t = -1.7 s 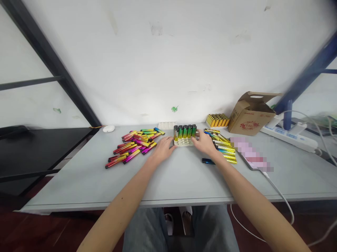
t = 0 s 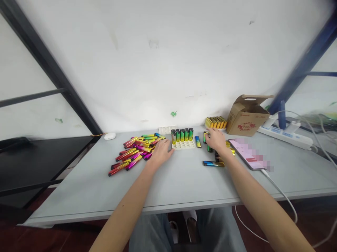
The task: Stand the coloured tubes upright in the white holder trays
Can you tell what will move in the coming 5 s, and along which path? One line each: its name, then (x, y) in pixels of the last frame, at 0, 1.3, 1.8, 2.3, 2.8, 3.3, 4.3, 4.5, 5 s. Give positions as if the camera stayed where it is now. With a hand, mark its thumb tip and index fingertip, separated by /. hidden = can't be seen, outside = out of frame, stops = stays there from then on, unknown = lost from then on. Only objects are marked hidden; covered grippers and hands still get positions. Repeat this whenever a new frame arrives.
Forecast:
silver and gold lighter: hidden (204, 128) (204, 130) (194, 138) (197, 138) (194, 139) (190, 144) (190, 144) (184, 142)
right hand: (207, 134)/(207, 130) (201, 128)/(203, 127) (204, 123)/(198, 127) (194, 130)/(197, 142) (195, 133)/(200, 142) (192, 135)/(197, 142) (191, 135)/(187, 142) (188, 140)/(187, 141) (185, 140)/(182, 138)

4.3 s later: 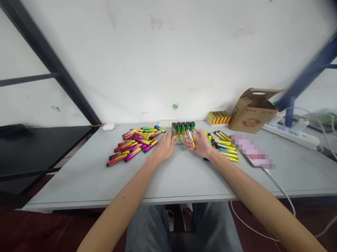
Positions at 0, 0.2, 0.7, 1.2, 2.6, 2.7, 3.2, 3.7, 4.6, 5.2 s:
silver and gold lighter: (191, 139) (191, 138) (185, 135) (181, 133) (179, 131) stops
blue and gold lighter: (200, 137) (200, 137) (200, 137) (200, 137) (200, 137) (200, 137) (200, 135) (198, 135) (201, 129) (197, 134)
left hand: (175, 136)/(175, 133) (175, 137)/(175, 133) (175, 138)/(174, 131) (175, 139)/(174, 130) (174, 140)/(173, 134) (174, 140)/(173, 135) (174, 141)/(174, 135) (174, 141)/(174, 136) (174, 142)/(174, 136) (165, 134)/(165, 131)
right hand: (192, 129)/(188, 136) (189, 134)/(187, 135) (185, 134)/(182, 131) (183, 134)/(183, 127) (209, 128)/(204, 125) (208, 132)/(205, 128) (201, 138)/(199, 132) (198, 136)/(202, 137) (199, 130)/(201, 131) (198, 135)/(200, 126)

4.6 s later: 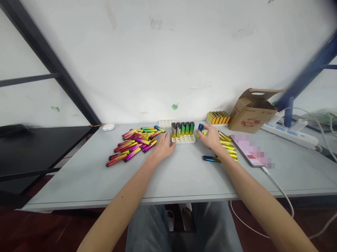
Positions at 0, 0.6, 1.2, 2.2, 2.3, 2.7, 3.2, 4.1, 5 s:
blue and gold lighter: (200, 130) (197, 134) (199, 137) stops
silver and gold lighter: hidden hidden hidden (215, 134) (214, 134) (208, 127) (205, 130) (196, 133) (195, 134)
left hand: (174, 142)/(173, 137) (165, 134)/(165, 131) (167, 139)/(167, 138) (170, 141)/(168, 139) stops
right hand: (198, 130)/(200, 131) (197, 135)/(199, 126) (222, 123)/(220, 121) (213, 134)/(214, 135) (211, 134)/(213, 136) (208, 124)/(210, 124) (200, 128)/(199, 128) (195, 127)/(199, 137) (197, 126)/(192, 135)

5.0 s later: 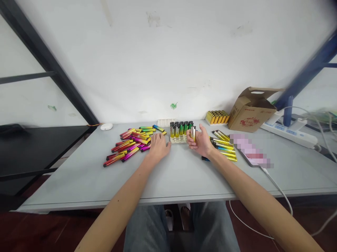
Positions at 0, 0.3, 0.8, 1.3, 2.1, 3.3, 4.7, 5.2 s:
silver and gold lighter: (193, 134) (191, 135) (185, 132) (183, 133) (181, 131) stops
right hand: (195, 125)/(191, 135) (191, 127)/(187, 132) (187, 132)/(185, 129) (186, 133)/(185, 130) (186, 136)/(183, 125) (214, 132)/(213, 133) (205, 127)/(203, 124) (204, 123)/(203, 133)

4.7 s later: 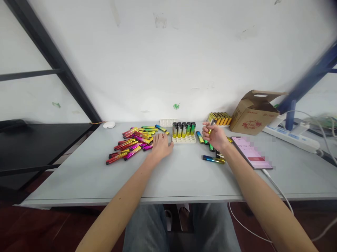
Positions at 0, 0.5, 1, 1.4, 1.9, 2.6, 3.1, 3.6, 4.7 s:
silver and gold lighter: (211, 127) (205, 130) (203, 133) (197, 134) (198, 134) (200, 135) (194, 132) (190, 132) (188, 131)
silver and gold lighter: hidden (225, 137) (225, 137) (225, 137) (225, 137) (225, 137) (225, 137) (225, 137) (217, 133)
right hand: (208, 128)/(206, 125) (207, 124)/(206, 134) (203, 127)/(204, 136) (196, 131)/(198, 138) (197, 131)/(199, 138) (197, 128)/(196, 132) (193, 131)/(191, 128) (194, 132)/(194, 127) (217, 134)/(215, 136)

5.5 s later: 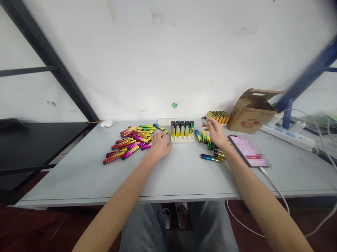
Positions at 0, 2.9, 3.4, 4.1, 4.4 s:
silver and gold lighter: (206, 122) (206, 130) (208, 128) (201, 130) (200, 131)
right hand: (207, 121)/(204, 120) (208, 119)/(203, 126) (207, 120)/(205, 128) (197, 128)/(198, 133) (197, 126)/(197, 133)

